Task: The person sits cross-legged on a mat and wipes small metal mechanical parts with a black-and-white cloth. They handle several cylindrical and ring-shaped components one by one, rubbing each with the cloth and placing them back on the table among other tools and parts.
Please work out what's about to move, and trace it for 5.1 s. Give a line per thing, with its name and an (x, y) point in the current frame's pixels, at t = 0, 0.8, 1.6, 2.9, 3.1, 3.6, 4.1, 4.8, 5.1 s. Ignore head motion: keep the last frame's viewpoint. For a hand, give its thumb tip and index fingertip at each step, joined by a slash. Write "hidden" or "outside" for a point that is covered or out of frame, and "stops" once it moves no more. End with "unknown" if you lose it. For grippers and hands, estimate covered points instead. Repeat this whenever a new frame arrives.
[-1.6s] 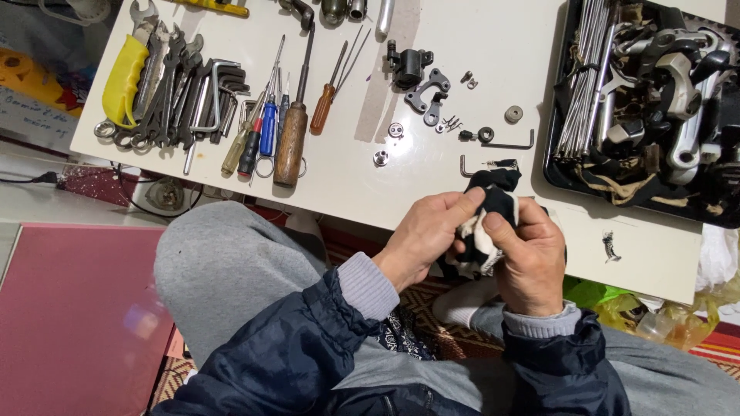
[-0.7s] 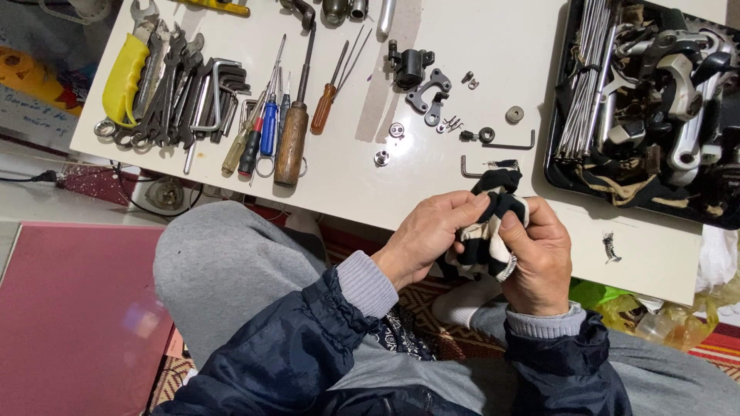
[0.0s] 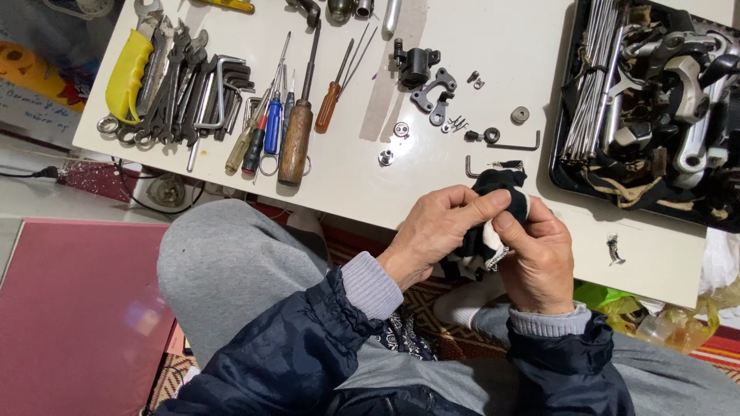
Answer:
black-and-white cloth: (495, 217) (496, 215) (501, 210) (503, 202) (505, 203) (501, 201) stops
left hand: (510, 196)/(490, 227) (489, 196)/(481, 219) (487, 197)/(485, 189) (490, 205)/(500, 189) (494, 207)/(502, 194) (498, 213)/(504, 203) (483, 210)/(489, 202) (488, 213)/(486, 207) (491, 211)/(491, 200)
right hand: (498, 207)/(503, 198) (496, 209)/(500, 196) (501, 207)/(509, 191) (506, 205)/(511, 201) (505, 206)/(509, 195) (511, 211)/(514, 196) (491, 217)/(498, 215) (494, 217)/(500, 218) (503, 217)/(512, 205)

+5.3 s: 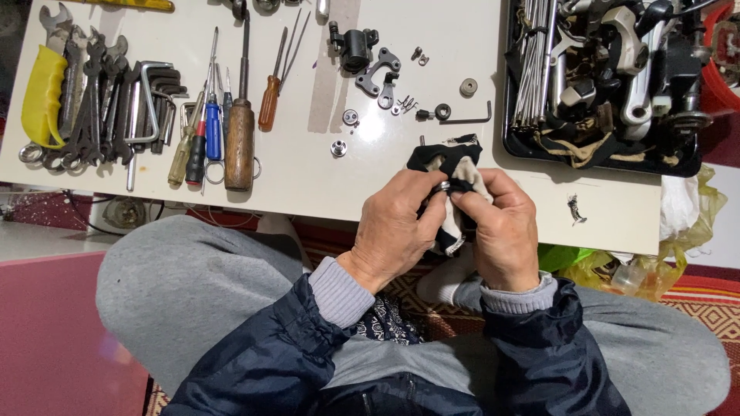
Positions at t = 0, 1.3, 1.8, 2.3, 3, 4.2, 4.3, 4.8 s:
black-and-white cloth: (456, 178) (465, 182) (449, 190) (454, 186) (485, 177) (565, 180) (556, 180) (533, 178)
ring-shaped metal sleeve: (443, 186) (431, 184) (369, 177) (336, 160) (329, 155) (328, 154) (331, 153) (327, 148)
left hand: (441, 191)/(444, 174) (435, 192)/(430, 175) (372, 185)/(371, 172) (338, 168)/(329, 153) (336, 164)/(324, 139) (337, 155)/(321, 140) (339, 154)/(323, 138) (426, 175)/(430, 165)
right hand: (457, 196)/(462, 181) (487, 171)/(507, 152) (436, 190)/(453, 170) (446, 188)/(462, 161) (527, 171)/(519, 160) (598, 195)/(601, 185) (575, 190)/(574, 177) (483, 194)/(504, 167)

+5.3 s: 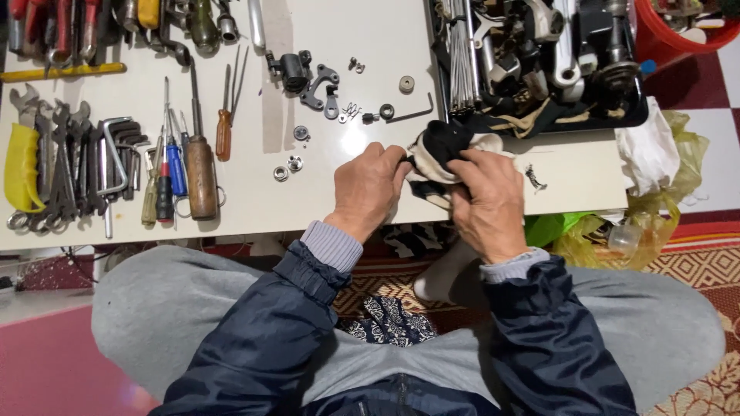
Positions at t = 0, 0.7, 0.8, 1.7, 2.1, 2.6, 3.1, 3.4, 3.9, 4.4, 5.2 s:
black-and-white cloth: (445, 159) (464, 151) (457, 157) (465, 129) stops
short grey metal cylinder: (407, 84) (407, 84) (407, 84) (407, 84) (407, 84) (407, 84) (394, 95) (384, 102) (366, 116) (367, 144) (373, 140)
grey L-shaped hex key: (408, 157) (398, 159) (386, 160) stops
left hand: (406, 166)/(399, 162) (395, 171)/(376, 170) (388, 151)/(375, 148) (198, 43)/(212, 48) (184, 18)/(210, 23) (199, 37)/(222, 42) (219, 41)/(236, 49) (229, 56)/(240, 59) (325, 118)/(344, 132) (349, 134)/(359, 138) (354, 130)/(362, 141)
right hand: (455, 187)/(449, 168) (475, 173)/(475, 143) (451, 160)/(454, 138) (407, 122)/(414, 126) (406, 142)/(415, 142) (417, 102)/(421, 98) (419, 97)/(403, 97) (416, 93)/(406, 93) (363, 129)/(357, 89) (359, 149)/(350, 116) (369, 148)/(361, 119)

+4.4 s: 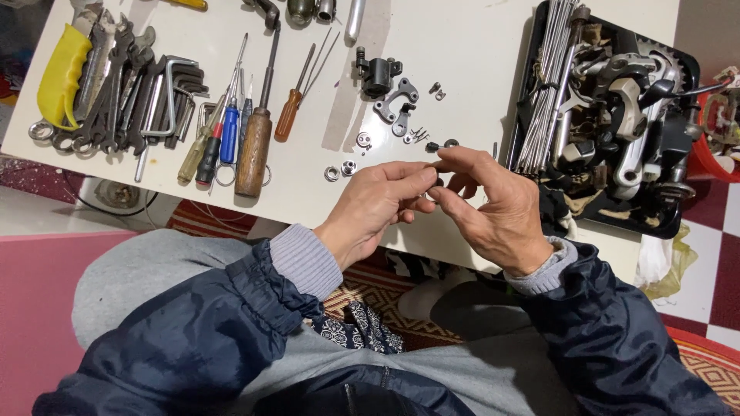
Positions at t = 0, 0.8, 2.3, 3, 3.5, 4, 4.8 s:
black-and-white cloth: (555, 214) (555, 214) (555, 214) (555, 214) (555, 214) (546, 241) (547, 239)
short grey metal cylinder: (438, 179) (447, 178) (469, 174) (475, 173) (483, 180) (483, 193) (482, 210)
left hand: (436, 171)/(435, 172) (445, 171)/(440, 178) (453, 183)/(438, 182) (412, 200)/(410, 189) (473, 172)/(479, 183) (478, 187)/(484, 195) (483, 206)/(480, 205)
right hand: (436, 187)/(443, 153) (447, 190)/(449, 157) (470, 184)/(461, 160) (477, 186)/(470, 156) (484, 190)/(476, 156) (599, 220)/(604, 207) (603, 211)/(607, 201)

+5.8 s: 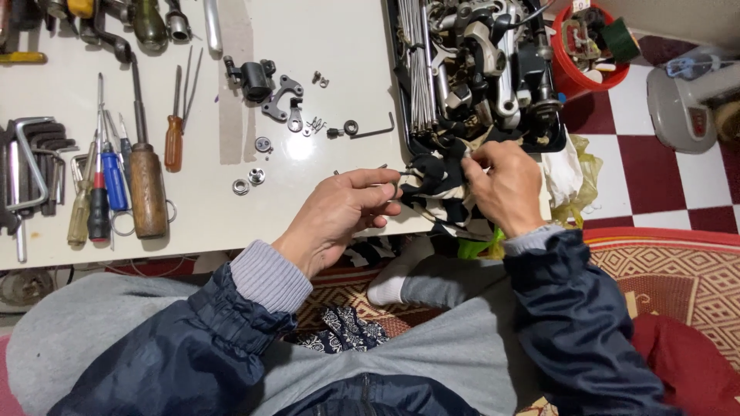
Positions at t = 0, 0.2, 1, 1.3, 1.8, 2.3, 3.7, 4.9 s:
black-and-white cloth: (439, 191) (449, 190) (402, 176) (394, 171) (403, 182) (392, 184) (406, 177) (410, 176)
short grey metal cylinder: (397, 190) (394, 183) hidden hidden (383, 173) (387, 187) hidden hidden
left hand: (393, 189)/(395, 180) (389, 180)/(392, 173) (397, 173)/(401, 176) (388, 164)/(397, 176) (377, 152)/(391, 177) (386, 163)/(395, 188) (382, 172)/(385, 170) (381, 169)/(385, 170)
right hand: (464, 161)/(473, 157) (486, 146)/(488, 140) (412, 165)/(410, 159) (397, 179)/(396, 172) (414, 164)/(411, 154) (389, 190)/(393, 162) (393, 180)/(388, 177) (389, 183)/(384, 177)

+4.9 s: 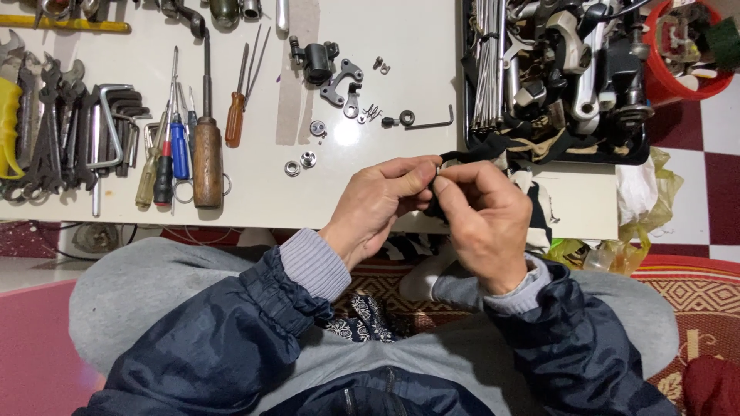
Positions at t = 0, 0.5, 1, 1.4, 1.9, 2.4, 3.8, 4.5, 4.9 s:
black-and-white cloth: (468, 173) (470, 171) (456, 174) (455, 178) (467, 169) (455, 177) (463, 185) (466, 184) (482, 184)
left hand: (435, 163)/(438, 164) (435, 162)/(439, 164) (429, 158)/(436, 173) (429, 154)/(437, 178) (426, 158)/(432, 178) (428, 162)/(433, 166) (425, 172)/(431, 159) (434, 183)/(424, 153) (419, 188)/(419, 138)
right hand: (443, 178)/(437, 172) (446, 175)/(439, 172) (449, 170)/(444, 167) (454, 168)/(451, 163) (430, 182)/(425, 179) (442, 170)/(438, 169) (463, 169)/(460, 161) (486, 152)/(488, 147) (440, 173)/(445, 163)

